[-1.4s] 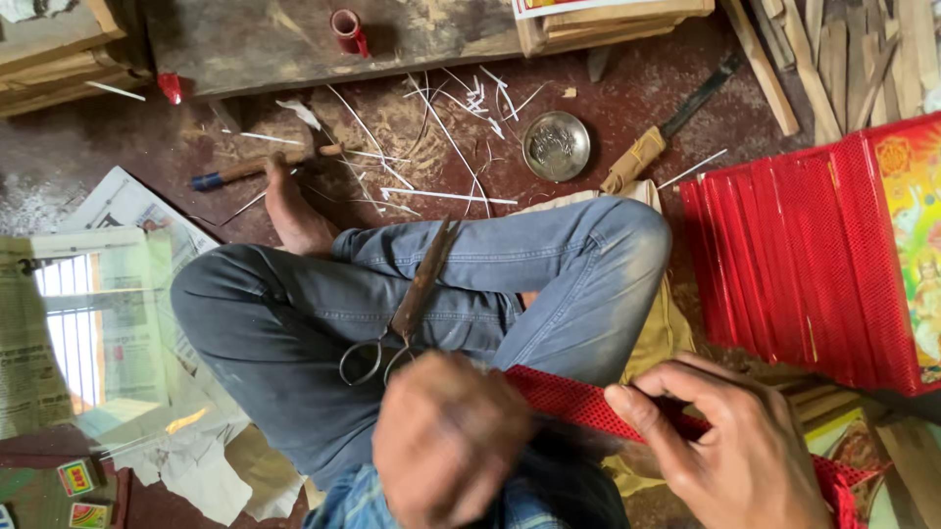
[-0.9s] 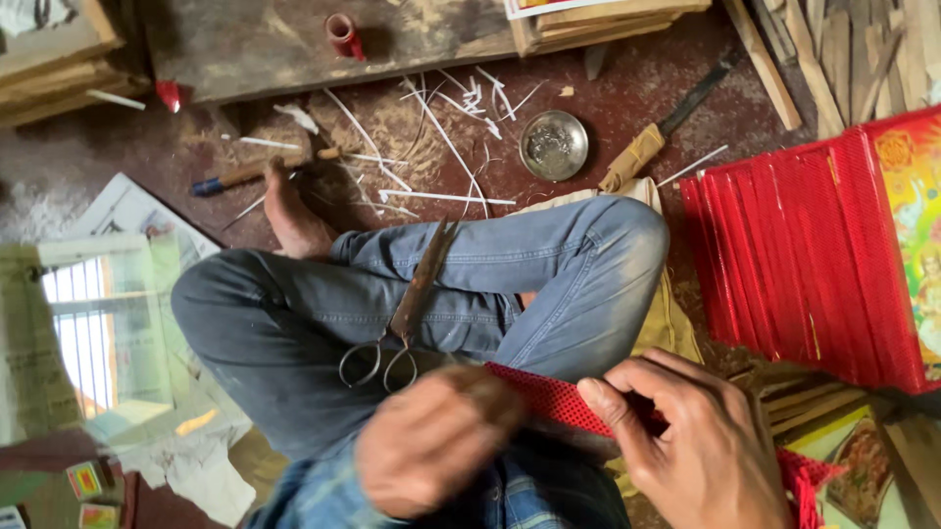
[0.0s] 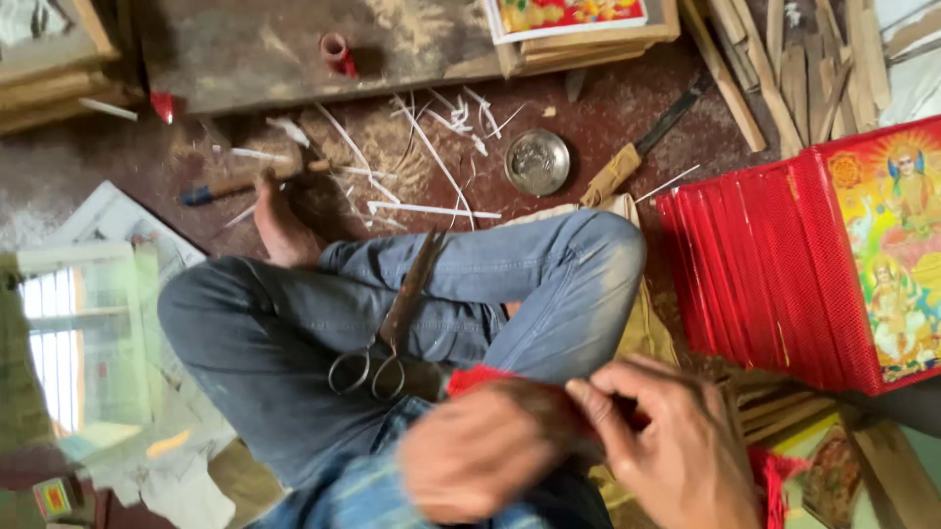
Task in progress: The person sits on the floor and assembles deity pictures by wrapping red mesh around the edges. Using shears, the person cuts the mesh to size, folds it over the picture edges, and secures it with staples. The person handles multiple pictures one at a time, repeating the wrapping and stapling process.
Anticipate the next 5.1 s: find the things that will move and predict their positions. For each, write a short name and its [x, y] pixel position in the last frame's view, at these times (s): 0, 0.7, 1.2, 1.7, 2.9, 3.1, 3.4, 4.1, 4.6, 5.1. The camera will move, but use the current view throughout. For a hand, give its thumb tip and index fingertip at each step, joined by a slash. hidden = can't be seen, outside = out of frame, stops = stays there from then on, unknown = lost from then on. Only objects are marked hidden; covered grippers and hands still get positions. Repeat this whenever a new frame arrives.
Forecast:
picture frame with red mesh edging: [551, 407] [610, 424] [588, 430] [580, 427] [566, 405] [574, 405] [578, 404] [559, 409] [548, 418] [533, 419]
left hand: [530, 505]/[584, 445] [476, 411]/[474, 390] [533, 484]/[560, 427] [531, 493]/[567, 437] [657, 486]/[686, 440] [665, 481]/[697, 440] [646, 480]/[704, 445] [638, 469]/[693, 440] [627, 468]/[647, 480] [601, 470]/[587, 401]
right hand: [578, 386]/[598, 390] [730, 437]/[736, 371] [680, 438]/[742, 365] [682, 429]/[736, 370] [768, 468]/[682, 355] [773, 465]/[680, 355] [774, 456]/[678, 354] [750, 465]/[670, 384] [648, 470]/[659, 438] [650, 458]/[640, 426]

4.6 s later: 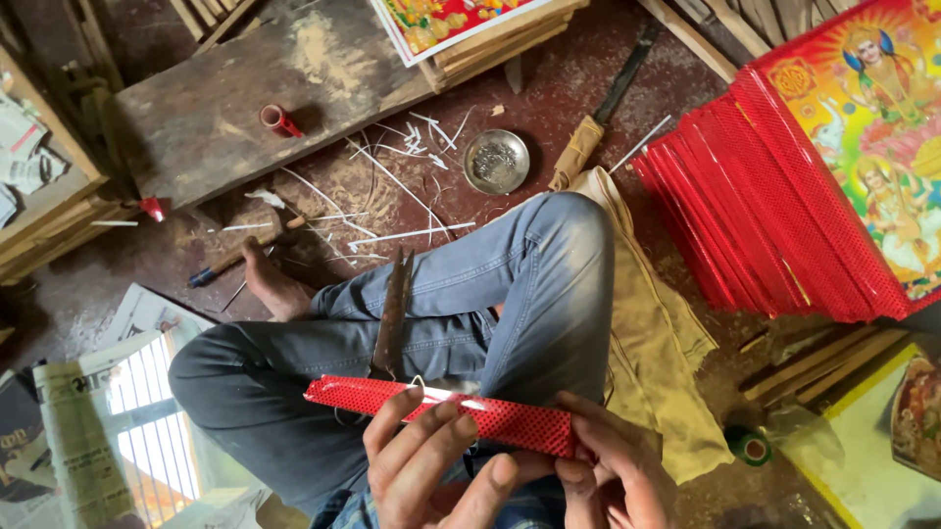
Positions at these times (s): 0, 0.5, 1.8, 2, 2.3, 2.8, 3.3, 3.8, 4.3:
picture frame with red mesh edging: [448, 414] [442, 416] [562, 403] [564, 391] [560, 384] [566, 395] [558, 390] [552, 421] [572, 465]
left hand: [534, 454]/[514, 468] [515, 459]/[452, 395] [374, 449]/[365, 341] [362, 346]/[355, 299] [448, 202]/[449, 190] [490, 185]/[499, 169] [487, 175]/[494, 162] [496, 349]/[513, 334] [530, 488]/[552, 443]
right hand: [568, 454]/[582, 419] [572, 441]/[574, 408] [600, 376]/[612, 357] [609, 372]/[616, 345] [602, 367]/[612, 349] [619, 378]/[629, 369] [610, 371]/[621, 362] [601, 404]/[608, 392] [594, 442]/[605, 421]

